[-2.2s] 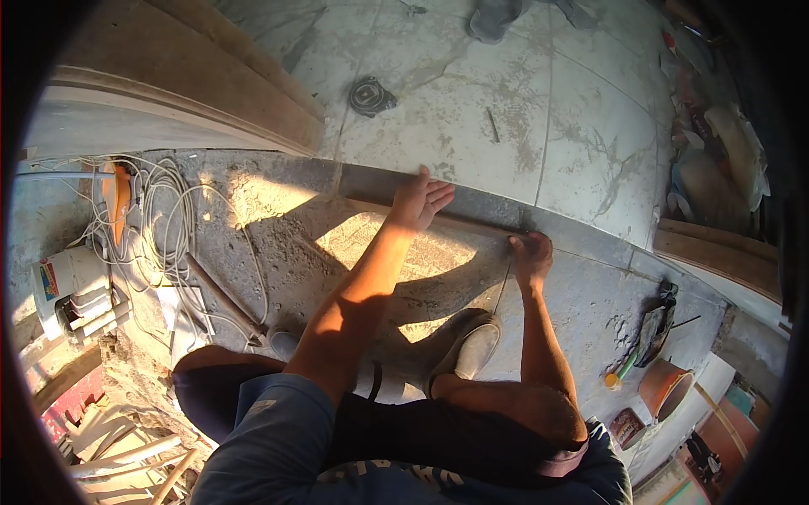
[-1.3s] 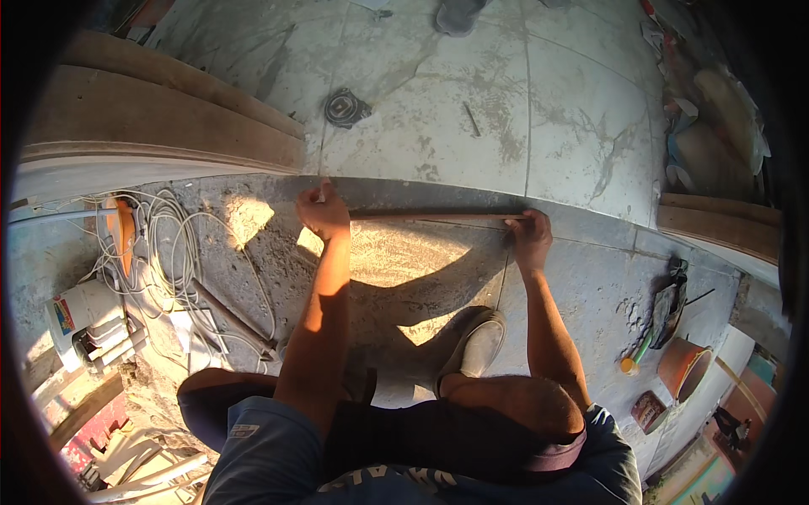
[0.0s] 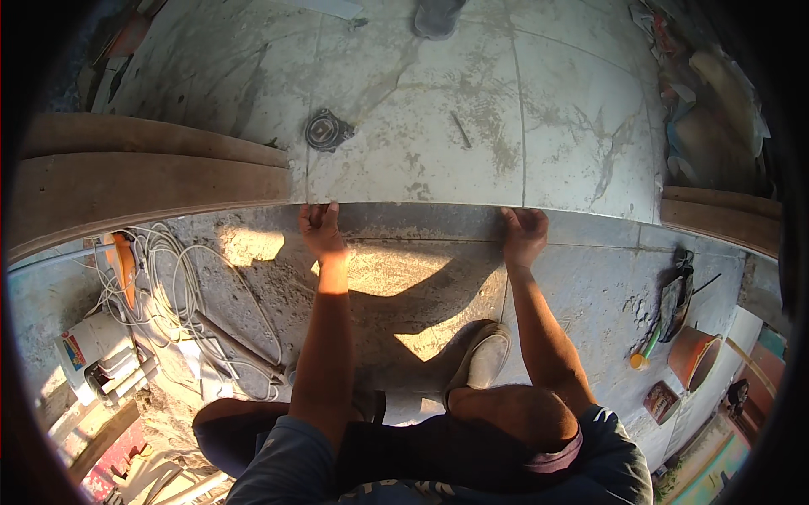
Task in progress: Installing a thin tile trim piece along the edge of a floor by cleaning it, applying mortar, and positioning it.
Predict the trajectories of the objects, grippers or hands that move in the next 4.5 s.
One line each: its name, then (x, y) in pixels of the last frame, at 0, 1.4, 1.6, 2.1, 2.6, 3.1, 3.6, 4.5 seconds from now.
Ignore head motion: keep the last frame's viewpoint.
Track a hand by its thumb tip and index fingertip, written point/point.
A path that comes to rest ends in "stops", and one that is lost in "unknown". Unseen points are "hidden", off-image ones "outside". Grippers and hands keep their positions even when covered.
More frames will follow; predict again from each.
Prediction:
left hand: (332, 206)/(311, 199) (327, 215)/(306, 209) (324, 215)/(307, 208) (318, 215)/(303, 208) (319, 215)/(304, 210) (324, 214)/(308, 209) (327, 212)/(313, 204) (326, 204)/(320, 199)

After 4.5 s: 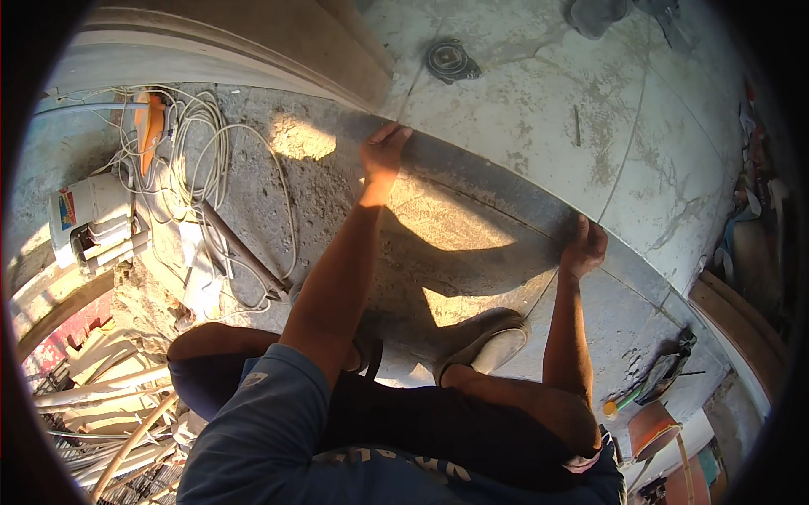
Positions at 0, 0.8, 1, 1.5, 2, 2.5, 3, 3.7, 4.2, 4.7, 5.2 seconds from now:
left hand: (409, 132)/(404, 125) (412, 139)/(405, 130) (417, 141)/(403, 128) (432, 147)/(401, 130) (442, 150)/(406, 130) (441, 148)/(407, 130) (440, 150)/(406, 133) (426, 148)/(400, 134) stops

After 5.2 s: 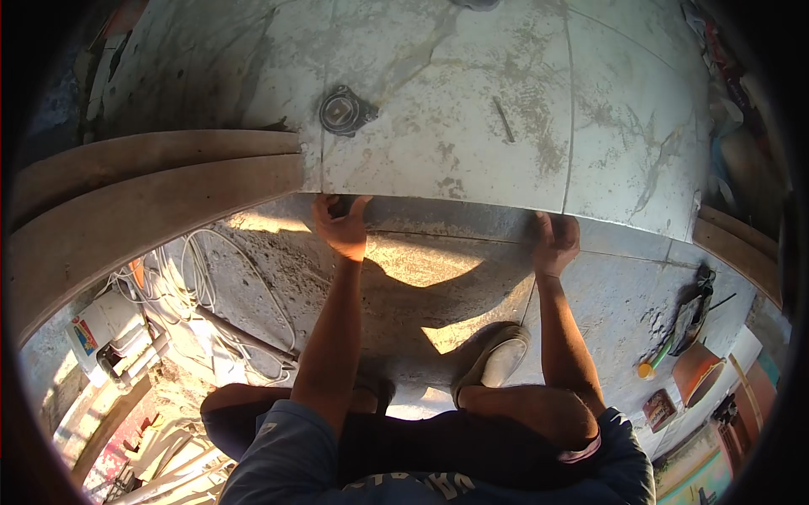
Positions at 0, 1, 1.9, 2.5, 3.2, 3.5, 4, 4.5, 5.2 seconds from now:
long thin gray tile strip: (446, 202) (443, 201) (469, 231) (468, 233) (444, 185) (445, 180) (440, 184) (446, 195) (443, 205)
left hand: (366, 197)/(334, 194) (368, 202)/(346, 201) (355, 177)/(364, 177) (356, 211)/(357, 202) (345, 179)/(340, 174) (342, 176)/(340, 171) (344, 185)/(334, 177) (337, 191)/(328, 185) (330, 199)/(322, 194)
right hand: (542, 214)/(555, 217) (553, 221)/(559, 217) (565, 271)/(571, 269) (568, 269)/(576, 262) (554, 211)/(563, 208) (555, 203)/(563, 205) (554, 204)/(562, 204) (549, 211)/(560, 210) (548, 216)/(556, 218)

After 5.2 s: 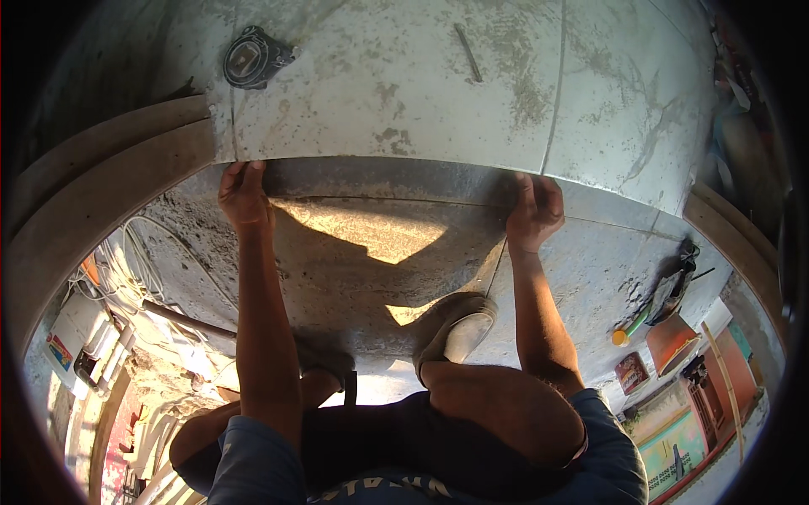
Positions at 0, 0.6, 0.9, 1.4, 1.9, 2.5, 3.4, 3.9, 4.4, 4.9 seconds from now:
long thin gray tile strip: (389, 160) (395, 157) (393, 150) (390, 144) (396, 144) (398, 143) (392, 154) (398, 157) (383, 142) (377, 169)
left hand: (256, 163)/(246, 159) (263, 161)/(252, 157) (258, 158)/(255, 154) (256, 163)/(250, 156) (267, 154)/(261, 149) (261, 155)/(254, 148) (264, 161)/(251, 156) (269, 161)/(256, 162) (280, 148)/(267, 146) (256, 145)/(267, 148)
right hand: (522, 175)/(533, 177) (525, 174)/(535, 174) (528, 169)/(538, 169) (531, 166)/(539, 166) (530, 165)/(539, 164) (525, 167)/(534, 165) (520, 171)/(528, 174) (526, 172)/(532, 174) (531, 165)/(537, 165) (549, 196)/(553, 196)

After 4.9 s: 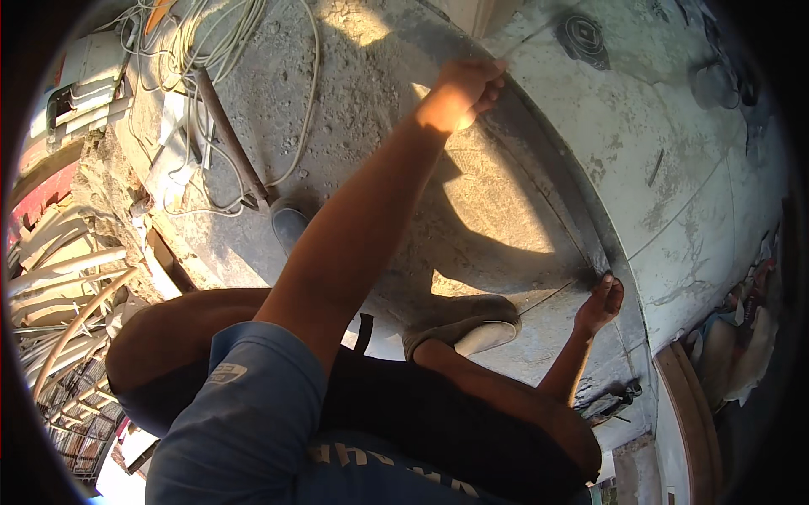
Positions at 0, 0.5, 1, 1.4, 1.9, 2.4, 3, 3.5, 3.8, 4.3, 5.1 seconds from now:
long thin gray tile strip: (556, 170) (553, 191) (528, 179) (552, 211) (561, 234) stops
hammer with wooden handle: (233, 141) (233, 141) (233, 141) (212, 152) (174, 119) (230, 101) (221, 72) (219, 72) (219, 72) (219, 72) hidden
small metal scraper: hidden hidden hidden hidden hidden hidden hidden (253, 291) (288, 293) (204, 181) (481, 225)
left hand: (501, 67)/(500, 76) (501, 62)/(503, 69) (416, 96)/(415, 95) (251, 191)/(249, 188) (218, 124)/(209, 110) (273, 96)/(265, 84) (235, 79)/(247, 66) (247, 285)/(242, 286) (290, 306)/(279, 301) (210, 191)/(212, 188) (581, 92)/(597, 98)
right hand: (608, 277)/(607, 280) (593, 307)/(588, 309) (592, 318)/(592, 320) (592, 318)/(596, 317) (615, 287)/(624, 289) (633, 228)/(643, 223) (585, 326)/(599, 322) (646, 325)/(656, 323) (599, 56)/(620, 59) (210, 184)/(228, 174) (479, 224)/(470, 219)

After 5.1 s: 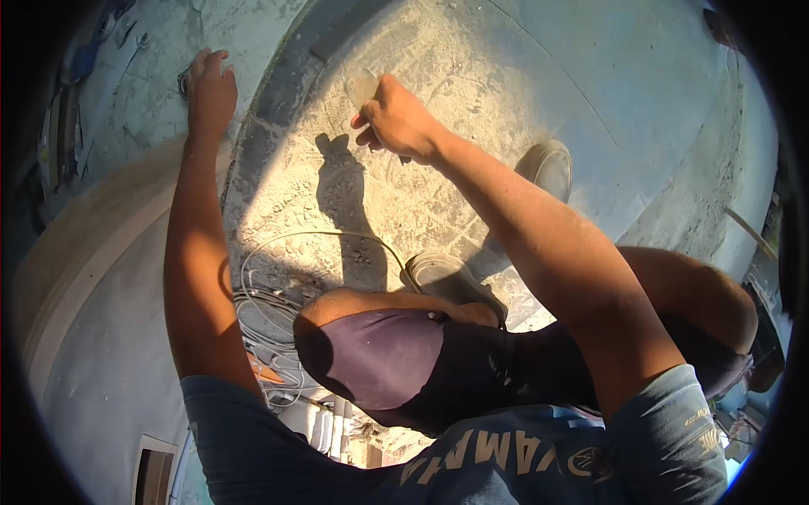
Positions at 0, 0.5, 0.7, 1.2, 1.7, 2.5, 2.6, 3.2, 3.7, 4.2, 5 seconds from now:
small metal scraper: (367, 96) (322, 134) (303, 131) (256, 123) (254, 123) (249, 124) (248, 125) (247, 124) (248, 123) (251, 118) (251, 116)
left hand: (230, 64)/(228, 50) (244, 42)/(233, 19) (248, 42)/(234, 20) (248, 41)/(237, 21) (257, 38)/(244, 18) (254, 38)/(236, 20) (255, 39)/(238, 18) (256, 40)/(241, 18) (252, 41)/(236, 18) stops
right hand: (366, 98)/(370, 105) (322, 149)/(324, 153) (298, 149)/(307, 150) (255, 136)/(260, 138) (252, 137)/(257, 140) (251, 140)/(254, 138) (250, 142)/(253, 138) (245, 140)/(251, 142) (249, 139)/(253, 138) (249, 133)/(255, 132) (245, 129)/(253, 130)

